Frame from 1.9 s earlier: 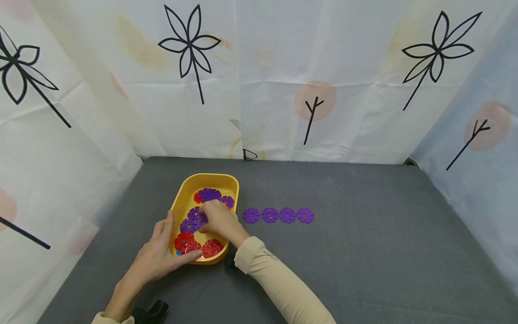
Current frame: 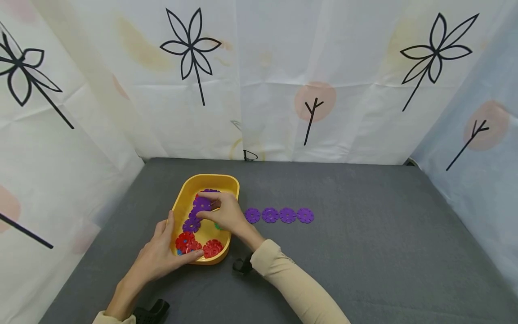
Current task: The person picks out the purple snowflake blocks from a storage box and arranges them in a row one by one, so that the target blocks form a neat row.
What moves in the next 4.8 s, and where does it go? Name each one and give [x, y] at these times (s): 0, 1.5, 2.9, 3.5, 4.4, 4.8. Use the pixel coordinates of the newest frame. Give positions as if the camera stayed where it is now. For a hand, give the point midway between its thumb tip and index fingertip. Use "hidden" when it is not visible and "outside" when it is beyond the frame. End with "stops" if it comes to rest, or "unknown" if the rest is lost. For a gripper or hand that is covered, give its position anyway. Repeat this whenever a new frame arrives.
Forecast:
purple snowflake block: [202, 205] [318, 213] stops
purple snowflake block: [191, 225] [191, 225] [191, 225] [190, 225] [199, 230] [200, 232]
right hand: [195, 206] [313, 214] [234, 204] [182, 228] [195, 235] [195, 239]

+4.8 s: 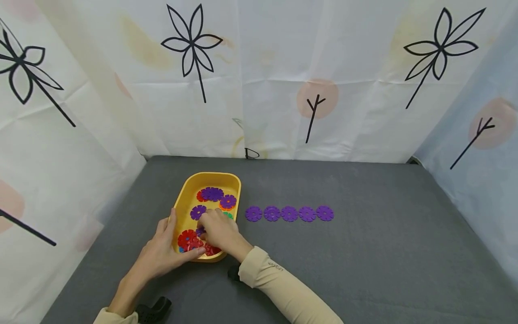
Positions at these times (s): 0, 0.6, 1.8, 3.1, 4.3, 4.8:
purple snowflake block: [202, 230] [201, 231] [196, 224] [270, 229] [344, 211] [343, 213]
right hand: [197, 237] [194, 236] [187, 227] [265, 231] [340, 210] [339, 213]

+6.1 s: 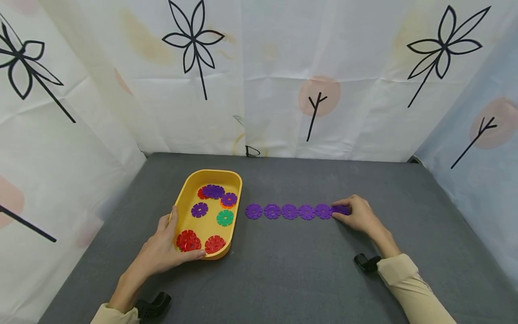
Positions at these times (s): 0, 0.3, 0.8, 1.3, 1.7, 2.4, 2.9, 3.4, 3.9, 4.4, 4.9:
purple snowflake block: [199, 210] [199, 210] [199, 210] [199, 210] [198, 212] [198, 226] [198, 225] [197, 225] [196, 226] [192, 225] [193, 214]
right hand: [332, 212] [321, 203] [260, 198] [203, 209] [189, 217] [193, 232] [195, 228] [193, 227] [191, 228] [188, 226] [191, 215]

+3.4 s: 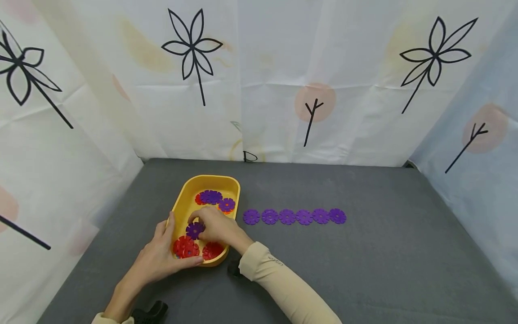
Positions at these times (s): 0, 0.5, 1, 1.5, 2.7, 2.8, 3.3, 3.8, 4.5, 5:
purple snowflake block: [195, 230] [194, 231] [190, 230] [191, 219] [279, 215] [288, 214] [340, 208] [356, 214] stops
right hand: [191, 232] [188, 234] [186, 231] [189, 220] [278, 214] [288, 213] [339, 207] [355, 215] [353, 213] [301, 195]

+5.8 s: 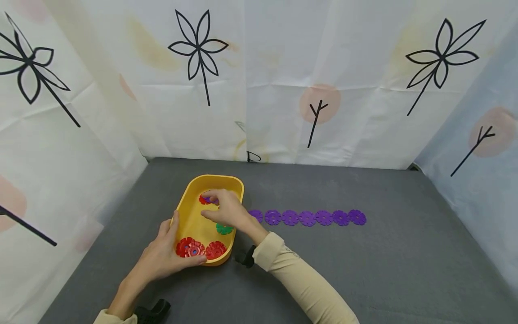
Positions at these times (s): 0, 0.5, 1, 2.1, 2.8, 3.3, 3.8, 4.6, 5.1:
purple snowflake block: [230, 204] [230, 204] [205, 217] [202, 228] [200, 227] [198, 222] [200, 225] [257, 225] [319, 216]
right hand: [199, 205] [205, 215] [197, 224] [198, 231] [196, 231] [190, 226] [193, 226] [252, 227] [314, 217]

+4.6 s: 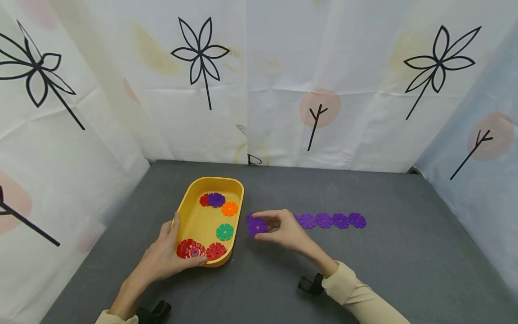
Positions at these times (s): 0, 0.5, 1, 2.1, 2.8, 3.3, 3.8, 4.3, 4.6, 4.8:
purple snowflake block: [257, 227] [318, 218] [369, 216] [372, 219] stops
purple snowflake block: [217, 200] [217, 200] [217, 200] [217, 200] [217, 200] [217, 200] [217, 200] [217, 200] [214, 198] [205, 219]
right hand: [252, 229] [314, 219] [367, 217] [362, 212] [315, 200] [264, 196] [215, 206] [204, 202] [206, 210] [202, 221]

